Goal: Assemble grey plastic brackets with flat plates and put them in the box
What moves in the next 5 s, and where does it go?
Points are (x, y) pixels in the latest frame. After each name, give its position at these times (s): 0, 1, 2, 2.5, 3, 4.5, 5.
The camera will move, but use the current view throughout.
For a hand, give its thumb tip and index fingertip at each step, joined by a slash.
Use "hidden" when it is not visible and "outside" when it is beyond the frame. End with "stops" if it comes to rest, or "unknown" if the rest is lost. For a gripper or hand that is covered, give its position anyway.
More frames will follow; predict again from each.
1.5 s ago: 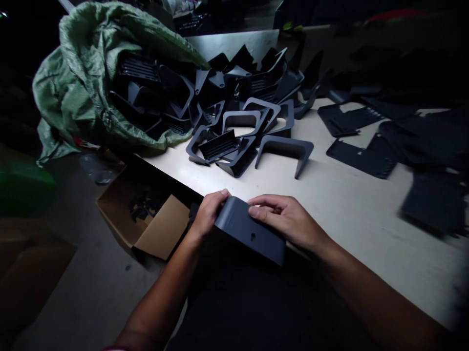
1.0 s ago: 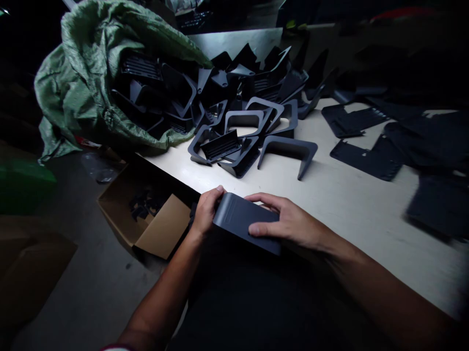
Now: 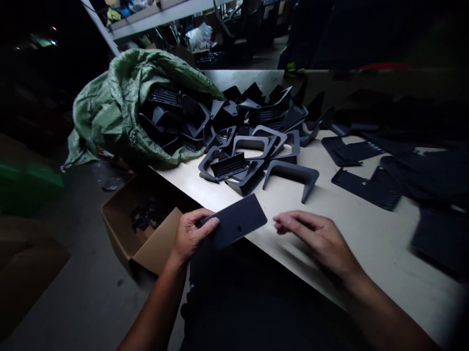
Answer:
grey bracket with fitted plate: (234, 221) (255, 233) (241, 253) (133, 218) hidden hidden hidden
left hand: (219, 219)/(219, 222) (252, 215)/(252, 217) (205, 226)/(208, 234) (149, 241)/(155, 239) (169, 251)/(174, 250) (166, 121)/(174, 123) (166, 116)/(172, 118)
right hand: (279, 217)/(274, 220) (259, 258)/(250, 230) (228, 226)/(227, 236) (232, 216)/(232, 219) unknown

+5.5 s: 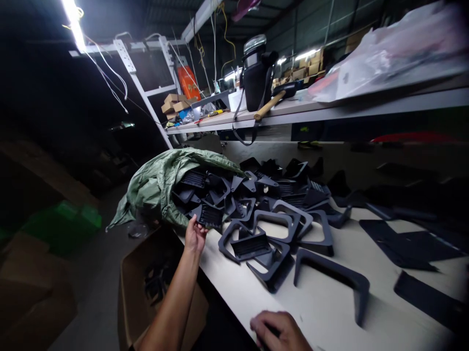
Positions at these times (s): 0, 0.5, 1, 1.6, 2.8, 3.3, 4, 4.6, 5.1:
grey ribbed U-shaped bracket: (207, 216) (211, 260) (244, 298) (273, 306) (257, 337) (221, 317) (238, 330) (271, 343) outside
flat grey plastic plate: hidden hidden hidden hidden hidden hidden (446, 258) outside outside
left hand: (197, 214)/(196, 223) (199, 253)/(202, 255) (233, 286)/(233, 302) (219, 274)/(229, 282) (236, 296)/(282, 317) (208, 279)/(229, 284) (230, 304)/(248, 312) (268, 327)/(286, 324) (251, 297)/(290, 338)

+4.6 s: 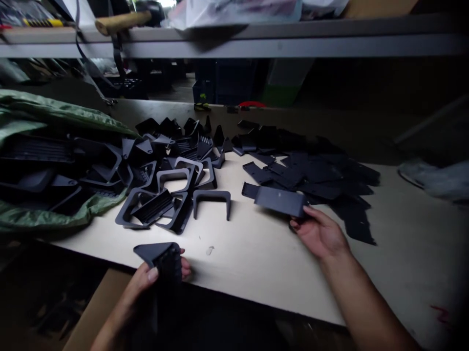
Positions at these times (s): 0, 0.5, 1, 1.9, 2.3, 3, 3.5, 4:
grey ribbed U-shaped bracket: (166, 273) (159, 284) (169, 277) (161, 263) (155, 261) (160, 281) (155, 291) (170, 275)
flat grey plastic plate: (280, 202) (260, 228) (236, 238) (170, 263) (165, 266) (167, 287) (161, 299) (178, 280)
left hand: (158, 265)/(181, 251) (141, 252)/(182, 258) (135, 256)/(178, 241) (146, 248)/(170, 235) (146, 265)/(169, 236) (147, 241)/(148, 251) (136, 242)/(146, 252) unknown
right hand: (299, 207)/(301, 207) (282, 239)/(285, 230) unknown

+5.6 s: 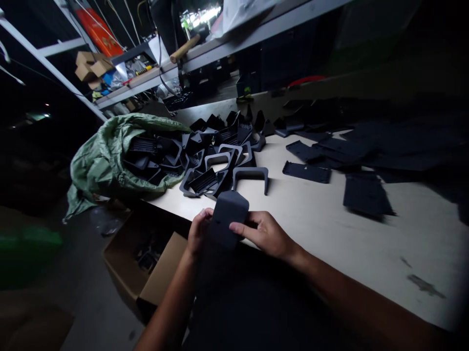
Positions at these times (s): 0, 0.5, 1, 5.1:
grey ribbed U-shaped bracket: (227, 219) (242, 249) (248, 261) (207, 239)
flat grey plastic plate: (226, 222) (244, 260) (253, 274) (208, 240)
left hand: (208, 208)/(218, 218) (242, 224)/(241, 221) (240, 233)/(237, 228) (192, 249)/(202, 246)
right hand: (231, 224)/(229, 228) (246, 264)/(245, 263) (250, 282)/(241, 259) (205, 236)/(205, 232)

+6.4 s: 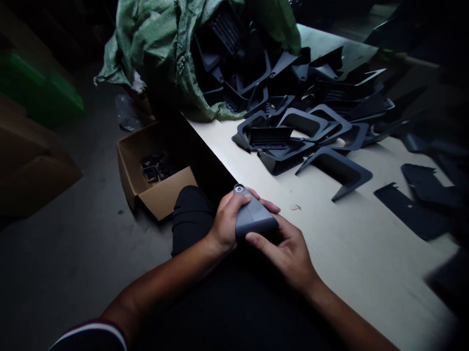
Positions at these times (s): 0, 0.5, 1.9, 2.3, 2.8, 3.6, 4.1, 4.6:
grey ribbed U-shaped bracket: (253, 216) (245, 226) (251, 223) (245, 203) (254, 205) (243, 206) (194, 201) hidden
flat grey plastic plate: (257, 228) (246, 229) (251, 223) (245, 203) (252, 208) (245, 217) (199, 205) hidden
left hand: (249, 196)/(256, 198) (235, 192)/(243, 201) (226, 186)/(230, 196) (227, 188)/(221, 200) (233, 193)/(242, 198) (241, 181)/(245, 189) (179, 183)/(182, 186) (155, 195)/(161, 194)
right hand: (246, 233)/(246, 214) (258, 220)/(246, 219) (263, 205)/(257, 217) (281, 190)/(275, 191) (258, 212)/(248, 214) (242, 220)/(237, 218) (243, 210)/(242, 203) (260, 195)/(255, 195)

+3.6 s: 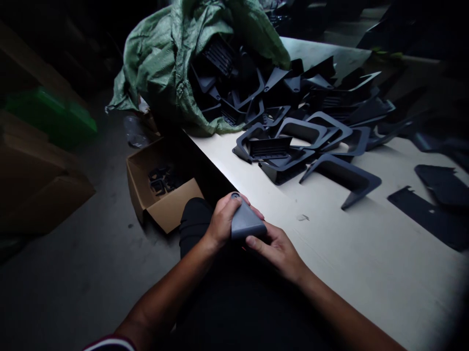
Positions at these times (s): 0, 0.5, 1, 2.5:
grey ribbed U-shaped bracket: (246, 221) (200, 215) hidden hidden
flat grey plastic plate: (248, 233) (205, 219) hidden hidden
grey U-shaped bracket: (342, 173) (342, 173) (342, 173) (360, 187)
left hand: (243, 196)/(247, 204) (185, 198)/(187, 201) (163, 209)/(168, 208) (257, 219)/(256, 222)
right hand: (246, 236)/(242, 233) (247, 224)/(247, 217) (264, 208)/(260, 207) (380, 196)/(377, 198)

